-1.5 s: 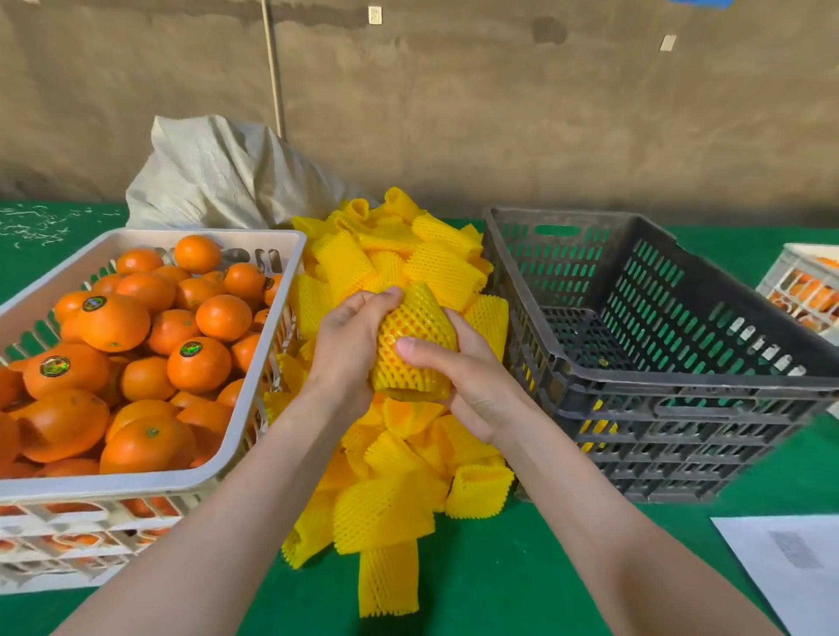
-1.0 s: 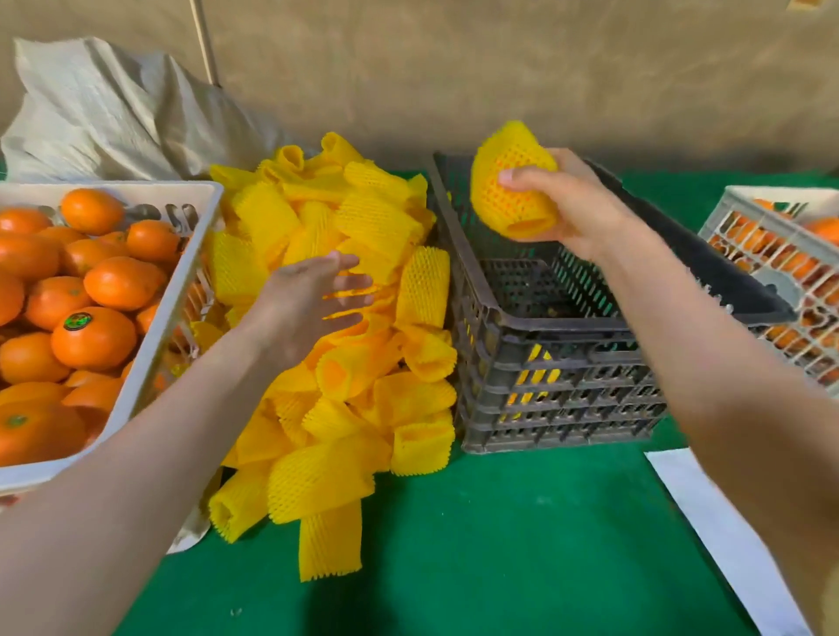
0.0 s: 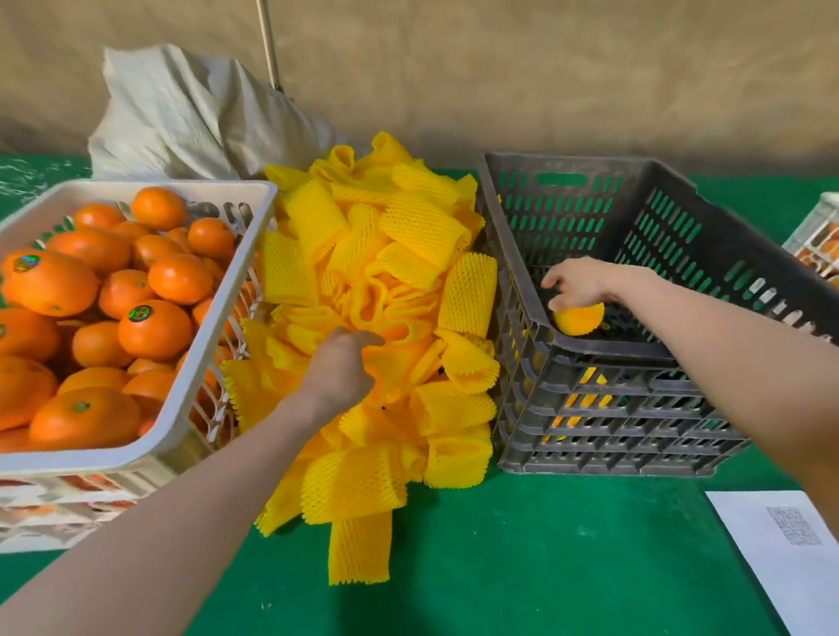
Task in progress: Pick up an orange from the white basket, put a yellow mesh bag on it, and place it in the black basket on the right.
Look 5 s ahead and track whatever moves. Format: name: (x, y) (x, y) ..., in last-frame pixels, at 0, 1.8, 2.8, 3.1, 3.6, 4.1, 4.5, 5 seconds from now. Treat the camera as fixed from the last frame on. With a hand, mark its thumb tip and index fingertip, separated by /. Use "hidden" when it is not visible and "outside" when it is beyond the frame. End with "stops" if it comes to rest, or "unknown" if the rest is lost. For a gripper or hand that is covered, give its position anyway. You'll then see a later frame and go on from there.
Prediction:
orange: (84, 422) (97, 409) (276, 271) (273, 264) (266, 263) (291, 274) (318, 286) (333, 284)
yellow mesh sleeve: hidden (223, 339) (344, 299) (367, 300) (340, 294) (331, 289) (345, 288) (348, 286)
left hand: (362, 376)/(382, 340) (134, 414)/(111, 373) (275, 220)/(306, 204) (328, 275)/(306, 203) (272, 245)/(305, 222) (270, 233)/(294, 241) (252, 219)/(323, 224) (255, 213)/(306, 276)
right hand: (548, 303)/(544, 282) (240, 282)/(208, 277) (310, 236)/(273, 228) (302, 270)/(316, 292) (331, 232)/(337, 248) (356, 204)/(347, 231) (383, 234)/(364, 247) (382, 233)/(353, 238)

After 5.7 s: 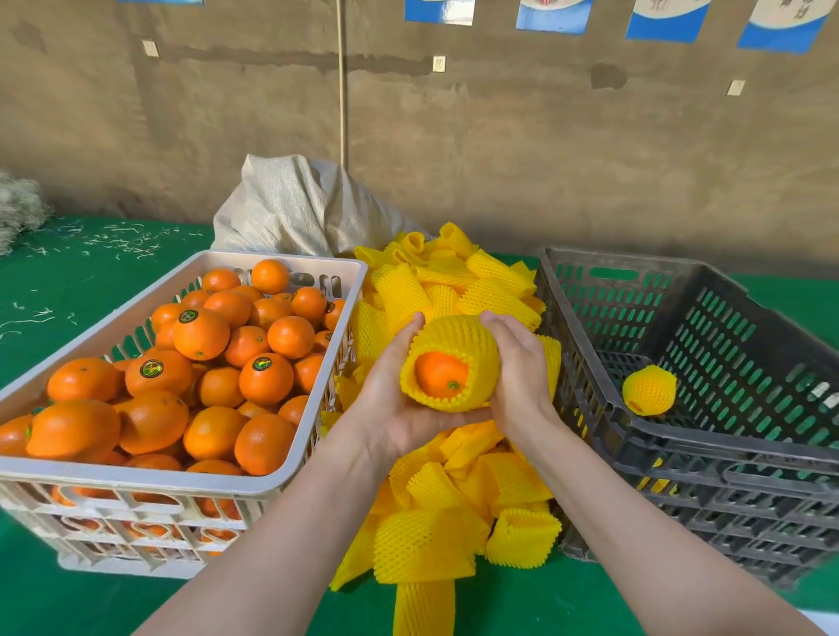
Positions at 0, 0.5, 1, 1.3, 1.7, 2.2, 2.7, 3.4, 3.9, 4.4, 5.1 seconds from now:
orange: (450, 365) (450, 364) (443, 351) (443, 352) (506, 341) (642, 395) (608, 406) hidden hidden hidden hidden
yellow mesh sleeve: (451, 362) (450, 362) (441, 348) (442, 349) (505, 343) (642, 395) (608, 406) hidden hidden hidden hidden
orange: (291, 336) (291, 336) (291, 336) (291, 336) (291, 336) (291, 336) (291, 336) (291, 336) (291, 336) (294, 335) (391, 304)
yellow mesh sleeve: hidden hidden hidden hidden hidden hidden hidden (462, 374) (375, 377) (386, 356) (437, 361)
left hand: (427, 316)/(474, 338) (429, 310)/(462, 320) (434, 311)/(458, 328) (452, 326)/(416, 324) (455, 318)/(469, 313) (458, 387)/(467, 383) (450, 412)/(464, 405) (441, 391)/(454, 386) (349, 338)/(353, 311) (298, 350)/(299, 304) (388, 276)/(430, 299)
right hand: (480, 312)/(474, 328) (478, 310)/(471, 309) (475, 322)/(456, 325) (468, 331)/(454, 316) (475, 357)/(516, 295) (625, 413)/(618, 375) (610, 423)/(585, 392) (457, 382)/(438, 351) (375, 342)/(374, 332) (387, 307)/(375, 302) (425, 320)/(409, 317)

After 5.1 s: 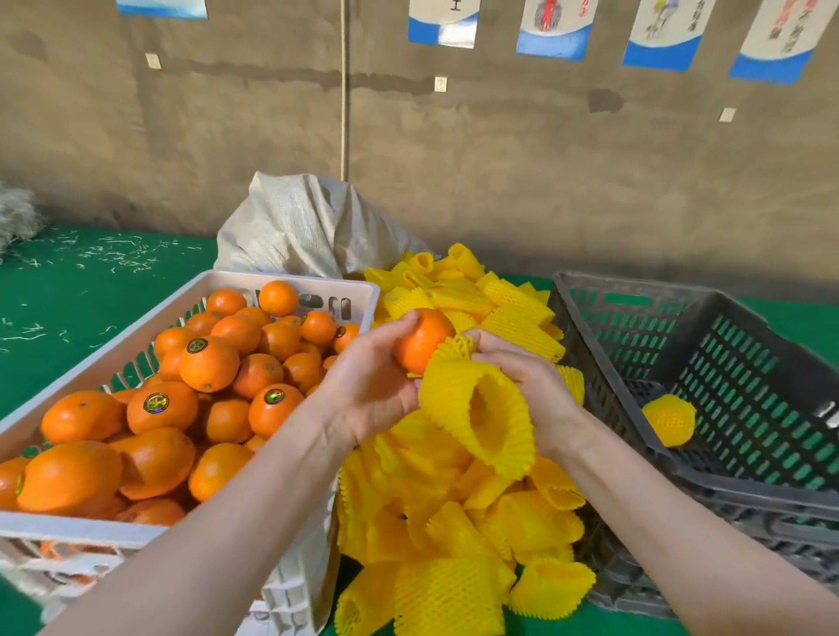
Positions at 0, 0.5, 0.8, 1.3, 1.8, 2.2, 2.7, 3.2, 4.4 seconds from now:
orange: (422, 341) (466, 352) (456, 359) (457, 371) (475, 385) (476, 395) (471, 410) (473, 405) (666, 453)
yellow mesh sleeve: (477, 407) (485, 421) (499, 400) (469, 389) (482, 399) (476, 398) (470, 412) (473, 404) (666, 453)
left hand: (421, 312)/(459, 334) (456, 329)/(481, 322) (474, 356)/(454, 320) (412, 331)/(462, 334) (420, 331)/(438, 380) (435, 340)/(449, 375) (477, 353)/(503, 377) (487, 365)/(483, 352) (462, 402)/(467, 404)
right hand: (462, 361)/(446, 358) (485, 367)/(458, 351) (470, 373)/(457, 342) (502, 337)/(490, 339) (518, 345)/(487, 367) (500, 359)/(474, 365) (493, 355)/(478, 373) (513, 350)/(494, 340) (641, 478)/(624, 424)

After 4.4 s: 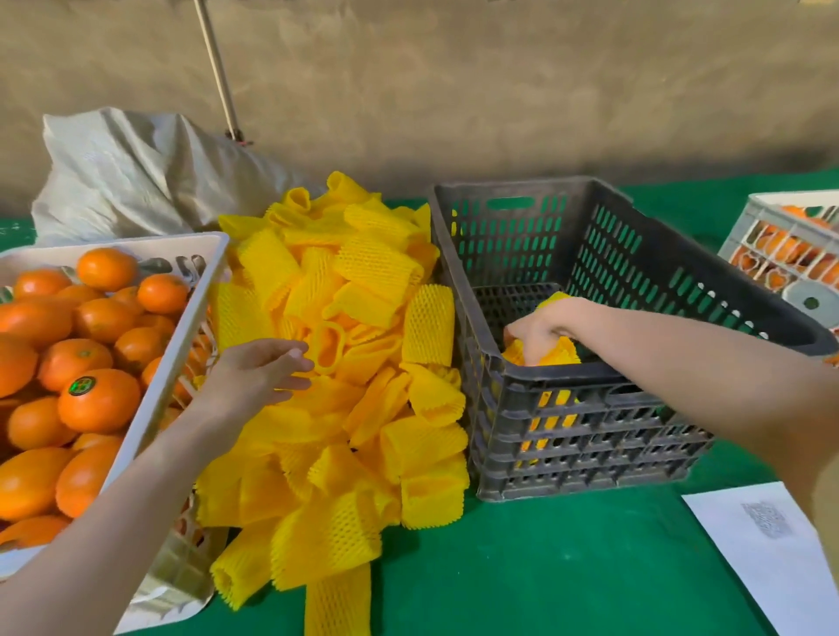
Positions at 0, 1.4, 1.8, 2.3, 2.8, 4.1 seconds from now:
orange with sticker: (100, 400) (100, 400) (100, 400) (100, 400) (103, 403) (244, 322)
yellow mesh sleeve: hidden hidden (268, 424) (265, 366) (242, 360) (314, 376)
left hand: (298, 346)/(311, 346) (158, 331)/(179, 318) (141, 368)/(159, 347) (251, 362)/(246, 311) (135, 345)/(116, 321) (231, 329)/(247, 278)
right hand: (517, 378)/(507, 330) (234, 437)/(236, 388) (273, 433)/(285, 413) (259, 377)/(265, 341) (243, 326)/(240, 312) (271, 300)/(260, 310)

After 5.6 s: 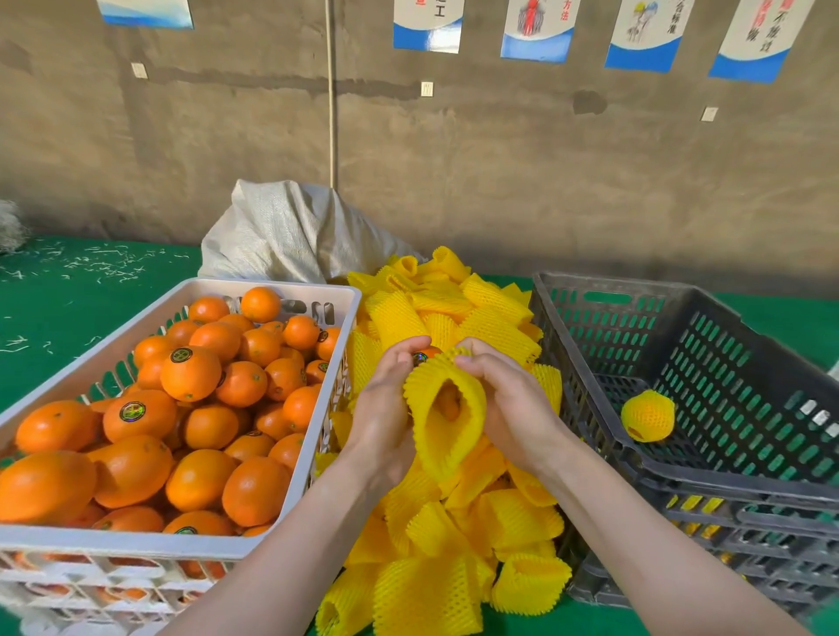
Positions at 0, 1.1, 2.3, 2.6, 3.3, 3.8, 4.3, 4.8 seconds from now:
orange with sticker: (430, 370) (430, 356) (424, 381) (438, 389) (448, 384) (454, 403) (455, 417) (456, 407)
yellow mesh sleeve: (446, 413) (419, 404) (441, 405) (452, 401) (459, 404) (462, 418) (454, 436) (453, 417)
left hand: (410, 354)/(439, 348) (412, 349)/(429, 332) (425, 385)/(444, 374) (428, 354)/(447, 350) (402, 321)/(435, 361) (418, 339)/(432, 382) (451, 346)/(452, 389) (455, 364)/(483, 380)
right hand: (449, 360)/(450, 352) (440, 360)/(434, 351) (456, 331)/(445, 354) (481, 328)/(462, 372) (474, 341)/(428, 366) (467, 363)/(446, 366) (456, 389)/(428, 389) (472, 363)/(462, 368)

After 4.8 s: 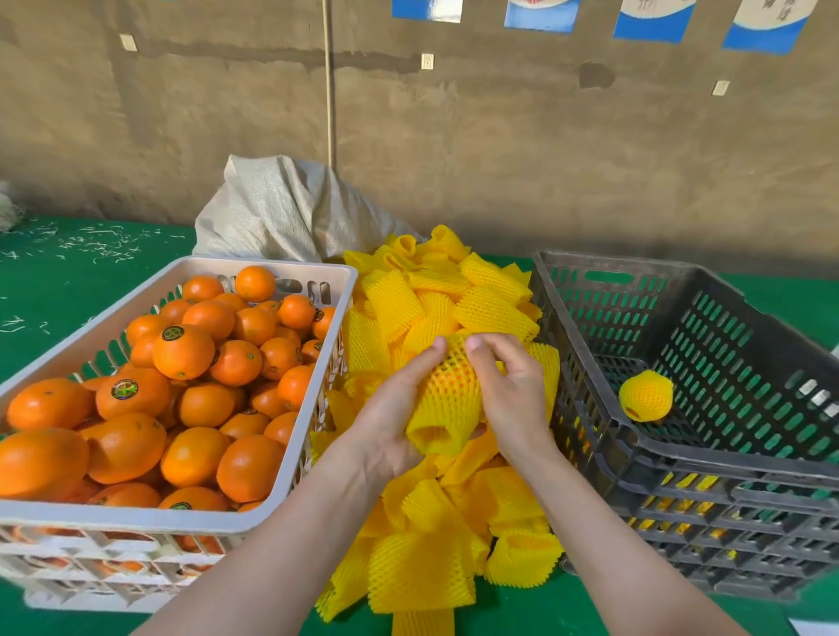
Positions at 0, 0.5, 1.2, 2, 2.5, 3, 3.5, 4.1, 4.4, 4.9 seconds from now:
orange with sticker: (450, 384) (443, 388) (455, 373) (443, 378) (445, 377) (494, 382) (514, 359) (642, 355) (621, 410) (617, 405)
yellow mesh sleeve: (447, 395) (441, 396) (457, 377) (443, 379) (445, 378) (497, 380) (514, 359) (642, 355) (621, 410) (617, 405)
left hand: (449, 341)/(478, 358) (435, 348)/(469, 364) (417, 327)/(437, 337) (394, 316)/(401, 331) (416, 315)/(416, 349) (463, 316)/(490, 329) (514, 343)/(494, 308) (467, 378)/(473, 373) (449, 376)/(458, 369) (426, 373)/(437, 364)
right hand: (467, 340)/(457, 345) (459, 316)/(484, 361) (491, 335)/(475, 356) (463, 337)/(435, 322) (458, 373)/(444, 325) (477, 373)/(487, 341) (510, 323)/(503, 317) (609, 355)/(622, 341) (609, 435)/(586, 395) (595, 298)/(597, 292)

